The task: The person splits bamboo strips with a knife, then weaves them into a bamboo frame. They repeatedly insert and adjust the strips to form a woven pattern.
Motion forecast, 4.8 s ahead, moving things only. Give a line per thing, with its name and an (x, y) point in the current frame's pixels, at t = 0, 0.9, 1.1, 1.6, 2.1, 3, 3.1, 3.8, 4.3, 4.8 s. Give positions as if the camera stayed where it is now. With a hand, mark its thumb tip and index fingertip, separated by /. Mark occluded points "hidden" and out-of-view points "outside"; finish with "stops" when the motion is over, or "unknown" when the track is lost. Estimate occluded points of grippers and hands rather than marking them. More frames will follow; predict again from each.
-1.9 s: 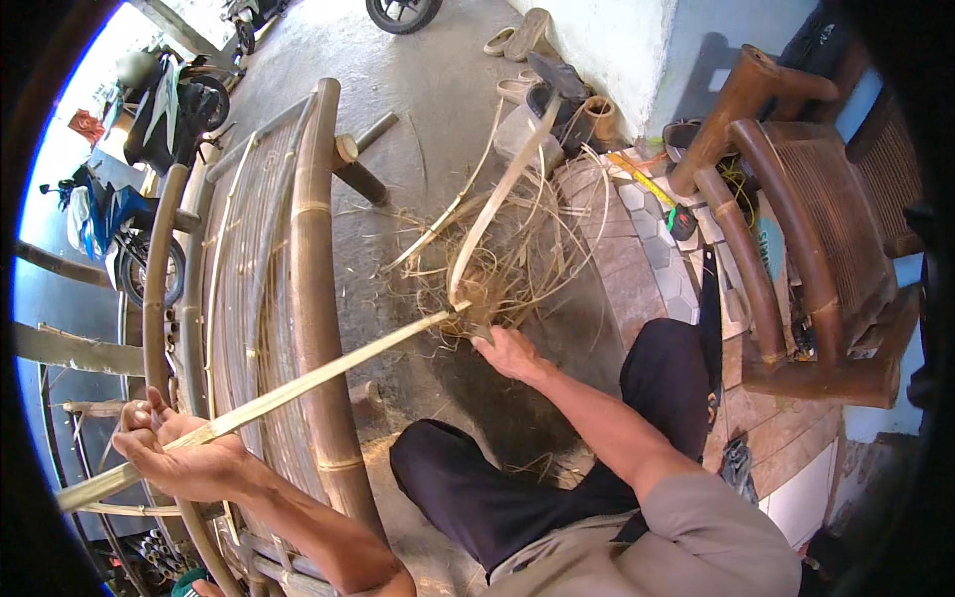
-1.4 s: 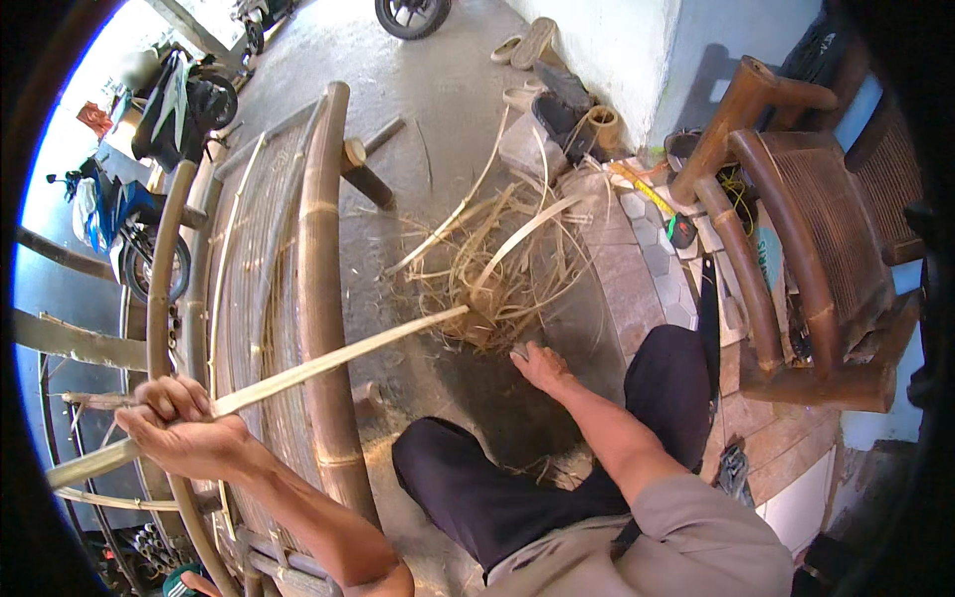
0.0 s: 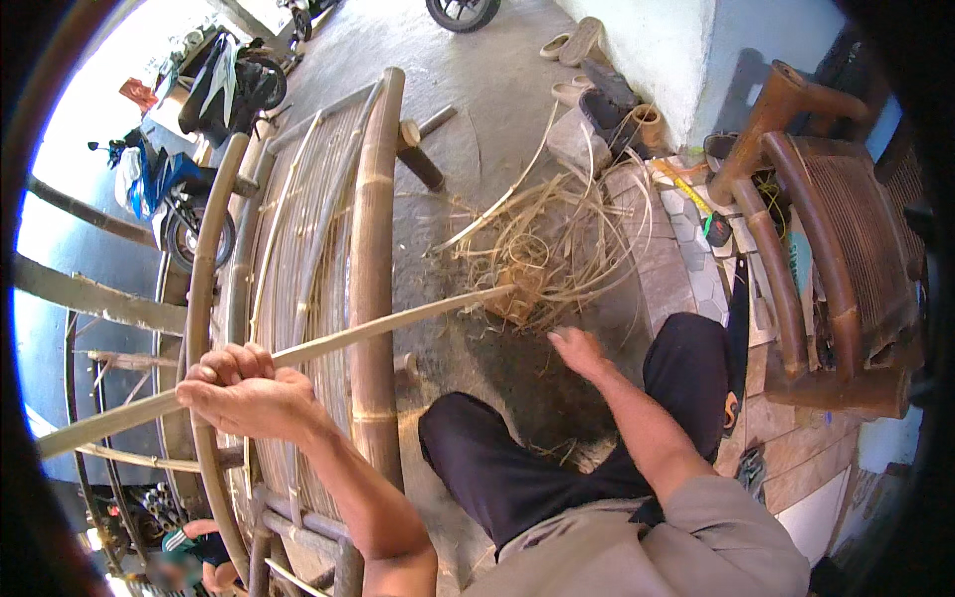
knife with wooden handle: (557, 316) (346, 341) (428, 330) (487, 297) (528, 303) (556, 310) (547, 315) (488, 358) hidden hidden
long thin bamboo strip: (284, 358) (313, 343) (296, 342) (287, 332) (282, 321) (222, 315) (231, 333) (237, 298) (250, 344) (257, 445)
left hand: (171, 392)/(216, 382) (177, 390)/(232, 361) (166, 380)/(220, 360) (159, 359)/(211, 351) (157, 344)/(205, 338) (278, 303)/(312, 292) (305, 314)/(342, 304) (281, 339)/(304, 323) (183, 436)/(142, 440) (233, 505)/(210, 510)
right hand: (543, 332)/(558, 334) (410, 401)/(431, 380) (455, 374)/(474, 363) (481, 338)/(506, 340) (520, 321)/(538, 325) (562, 340)/(583, 336) (547, 336)/(569, 312) (362, 376)/(386, 367) (399, 253)/(436, 248) (362, 263)/(375, 245)

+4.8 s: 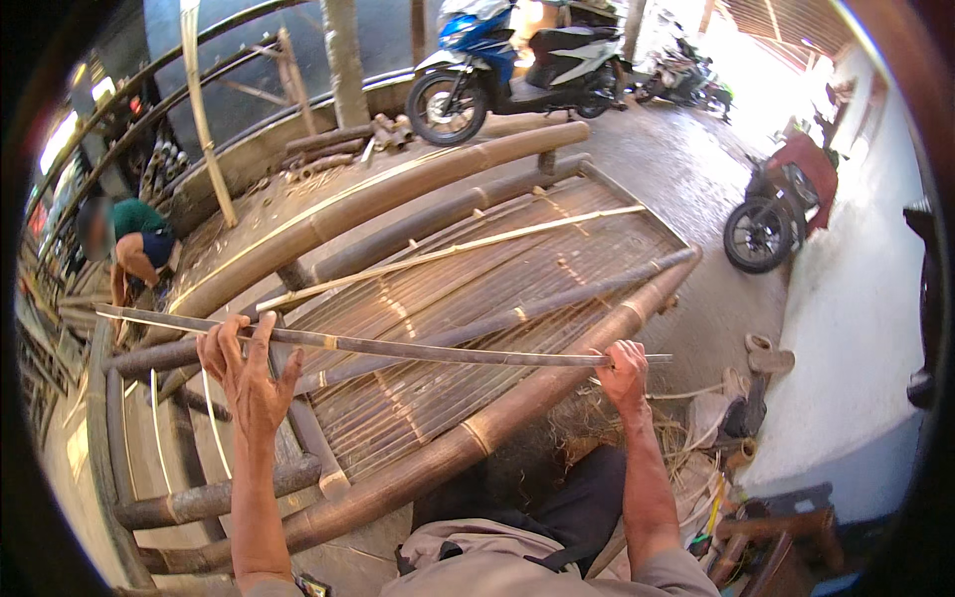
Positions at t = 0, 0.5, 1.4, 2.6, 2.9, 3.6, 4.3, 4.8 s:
long thin bamboo strip: (385, 348) (404, 351) (444, 237) (450, 212) (441, 223) (448, 227) (444, 240) (450, 234)
left hand: (296, 349)/(261, 317) (317, 388)/(286, 390) (404, 266)/(400, 252) (411, 228)/(407, 220) (411, 235)/(405, 231) (397, 273)/(388, 245) (393, 282)/(388, 269) (409, 275)/(400, 279)
right hand: (589, 354)/(609, 358) (567, 289)/(593, 261) (551, 308)/(567, 291) (546, 310)/(560, 295) stops

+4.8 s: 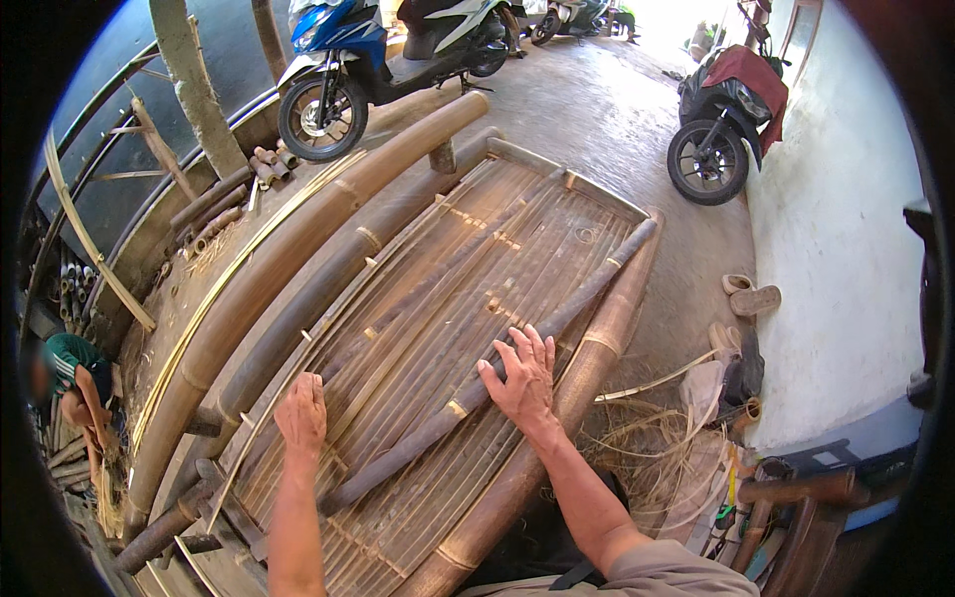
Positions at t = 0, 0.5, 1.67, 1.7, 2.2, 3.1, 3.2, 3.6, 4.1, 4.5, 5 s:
long thin bamboo strip: (346, 306) (345, 308) (336, 310) (336, 310) (340, 310) (331, 305) (330, 303) (314, 300) (338, 317) (295, 370) (290, 370)
left hand: (317, 378)/(310, 384) (317, 383)/(311, 393) (281, 382)/(272, 373) (280, 382)/(271, 373) (287, 388)/(277, 378) (275, 382)/(267, 371) (274, 378)/(266, 367) (266, 366)/(254, 350) (319, 401)/(298, 365) (274, 422)/(252, 404) (271, 409)/(258, 420)
right hand: (485, 366)/(501, 343) (485, 365)/(500, 344) (490, 366)/(505, 344) (490, 366)/(505, 344) (490, 367)/(503, 345) (490, 366)/(505, 345) (484, 362)/(502, 341) (336, 298)/(347, 272) (365, 258)/(387, 268) (341, 302)/(352, 286) (346, 297)/(351, 273)

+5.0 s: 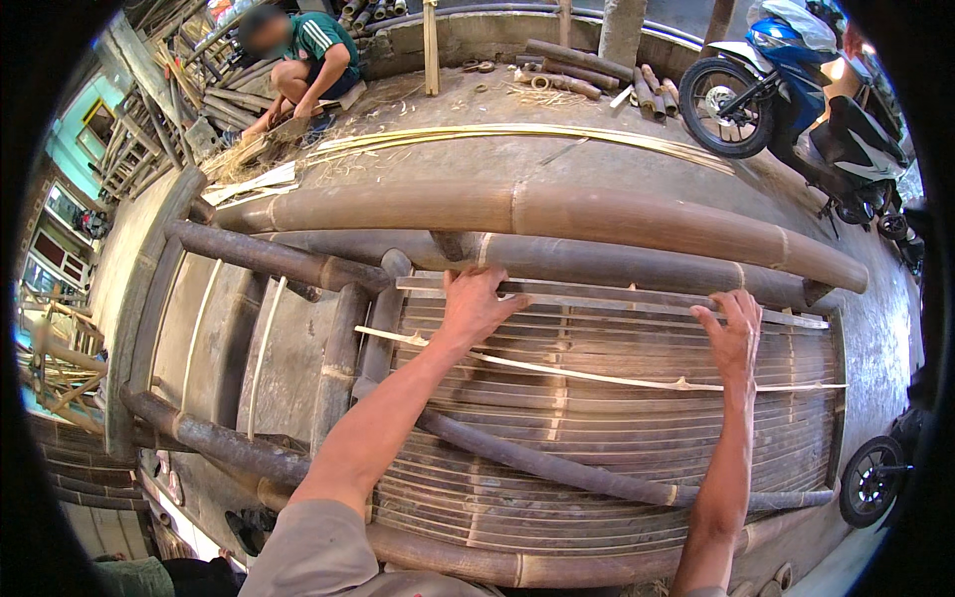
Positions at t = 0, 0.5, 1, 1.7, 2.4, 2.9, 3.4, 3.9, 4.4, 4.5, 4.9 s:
long thin bamboo strip: (589, 298) (594, 300) (606, 302) (676, 311) (686, 314) (715, 321) (722, 323) (682, 316) (655, 319) (655, 318) (663, 323)
left hand: (529, 300)/(500, 289) (541, 311)/(501, 299) (536, 311)/(505, 284) (515, 315)/(492, 281) (591, 323)/(576, 286) (626, 321)/(605, 300) (621, 322)/(589, 305) (640, 329)/(621, 298) (636, 334)/(617, 306) (638, 335)/(619, 306) (625, 338)/(605, 310)
right hand: (696, 312)/(716, 300) (704, 311)/(722, 296) (704, 305)/(721, 289) (717, 303)/(735, 301) (796, 335)/(796, 325) (795, 322)/(804, 320) (795, 319)/(803, 320) (740, 321)/(752, 314) (719, 336)/(740, 326) stops

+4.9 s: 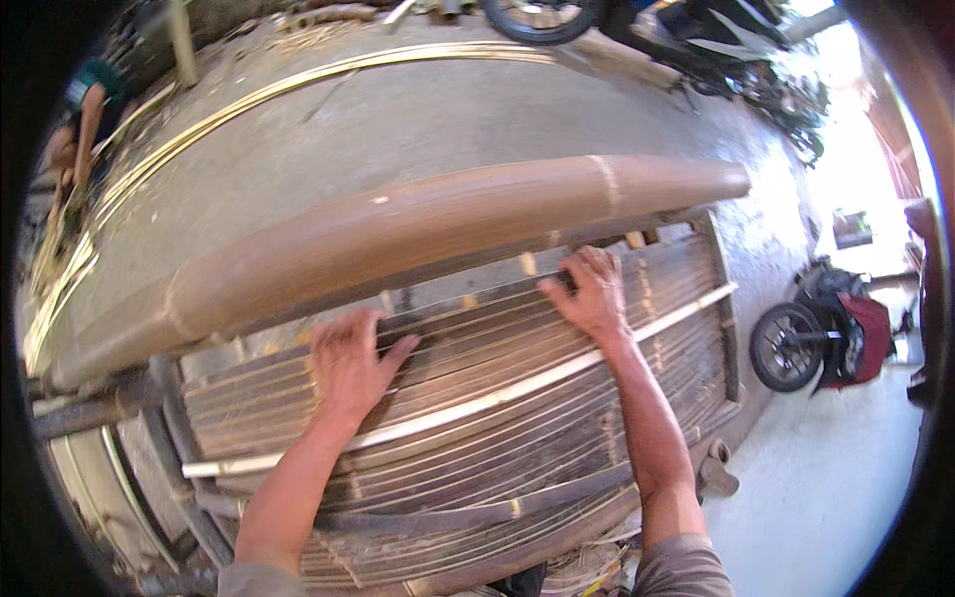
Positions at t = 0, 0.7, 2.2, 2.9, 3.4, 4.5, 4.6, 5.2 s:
knife with wooden handle: hidden hidden hidden hidden hidden (497, 588) (486, 569) (536, 596)
long thin bamboo strip: (455, 307) (469, 298) (412, 315) hidden hidden hidden hidden hidden
long thin bamboo strip with pale underside: (485, 401) (485, 401) (485, 401) (510, 317) (640, 535) (536, 456) (516, 486) (613, 495)
left hand: (410, 344)/(376, 317) (388, 342)/(383, 306) (428, 381)/(408, 342) (533, 522)/(513, 517) outside outside outside outside
right hand: (541, 289)/(567, 271) (523, 296)/(555, 280) (516, 572)/(523, 566) (466, 557)/(474, 548) (467, 546)/(471, 540) (491, 589)/(476, 590) (491, 569)/(476, 571) outside

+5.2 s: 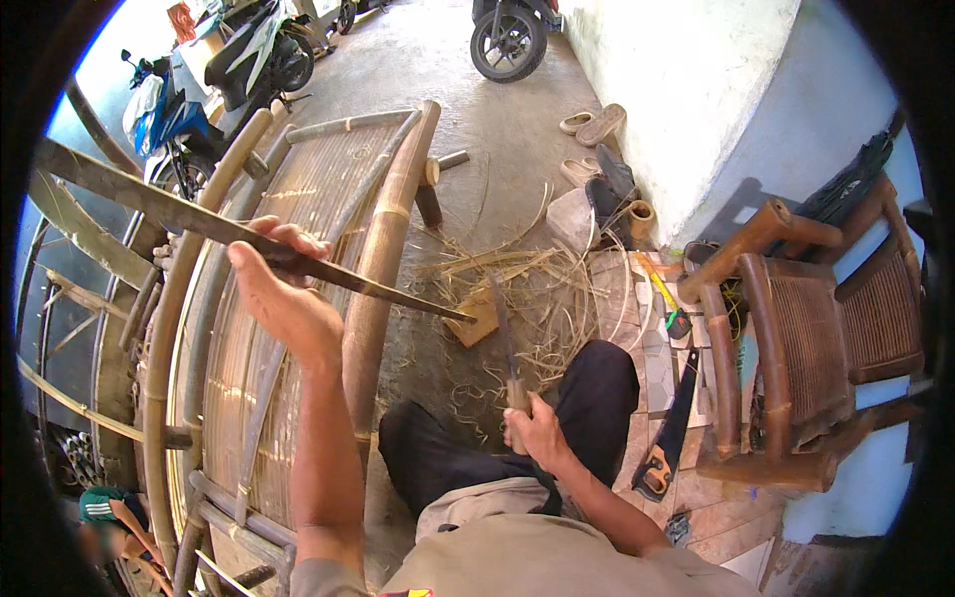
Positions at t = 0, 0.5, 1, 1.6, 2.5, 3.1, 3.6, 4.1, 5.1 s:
knife with wooden handle: (507, 351) (410, 311) (354, 284) (422, 295) (456, 306) (493, 330) (500, 345) (472, 323) (370, 243)
long thin bamboo strip with pale underside: (261, 245) (219, 286) (273, 308) (267, 272) (273, 226) (270, 214) (255, 215) (247, 198) (295, 195)
left hand: (219, 240)/(267, 216) (133, 264)/(187, 252) (175, 294)/(255, 311) (140, 248)/(205, 267) (164, 167)/(195, 196) (174, 154)/(200, 172) (173, 164)/(206, 182) (184, 164)/(219, 176) (213, 129)/(263, 199)
right hand: (508, 403)/(507, 404) (445, 385)/(453, 366) (403, 379)/(417, 364) (438, 358)/(450, 356) (455, 330)/(472, 341) (489, 345)/(501, 352) (500, 355)/(512, 366) (483, 365)/(485, 382) (418, 310)/(431, 316)

